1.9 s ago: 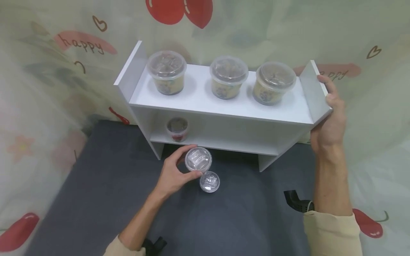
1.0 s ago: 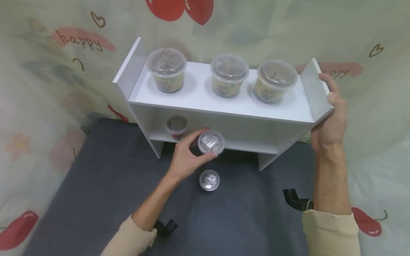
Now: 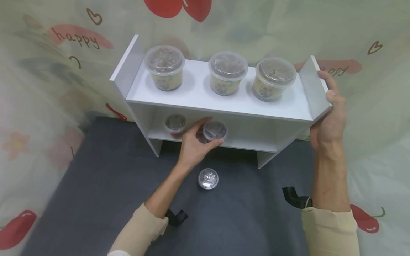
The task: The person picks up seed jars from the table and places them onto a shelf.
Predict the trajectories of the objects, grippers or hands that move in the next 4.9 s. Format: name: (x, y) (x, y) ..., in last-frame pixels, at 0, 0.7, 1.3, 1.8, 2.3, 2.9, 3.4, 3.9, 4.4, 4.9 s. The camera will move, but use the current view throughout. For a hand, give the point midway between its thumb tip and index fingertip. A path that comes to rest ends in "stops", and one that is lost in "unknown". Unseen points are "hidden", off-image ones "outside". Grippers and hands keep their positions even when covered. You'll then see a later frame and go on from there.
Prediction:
left hand: (216, 129) (218, 126) (217, 126) (213, 132) (208, 139) (204, 152) (204, 160) (206, 166) (209, 174) (210, 175)

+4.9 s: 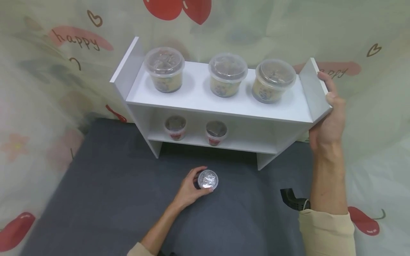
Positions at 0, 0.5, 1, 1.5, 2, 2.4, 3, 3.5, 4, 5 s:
small clear lidded seed jar with red label: (208, 181) (207, 181) (208, 179) (207, 177) (210, 178) (212, 177) (217, 174) (221, 171) (228, 167) (243, 152)
left hand: (210, 177) (209, 178) (209, 176) (208, 174) (209, 174) (211, 173) (215, 171) (218, 169) (224, 164) (237, 149)

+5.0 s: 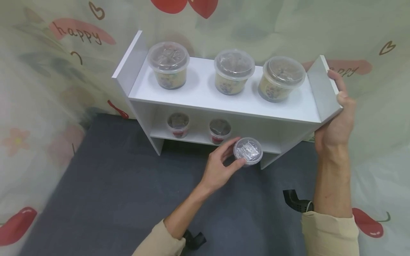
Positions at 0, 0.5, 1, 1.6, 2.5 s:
small clear lidded seed jar with red label: (247, 152) (254, 147) (260, 142) (262, 135) hidden
left hand: (241, 149) (248, 144) (254, 140) (257, 133) unknown

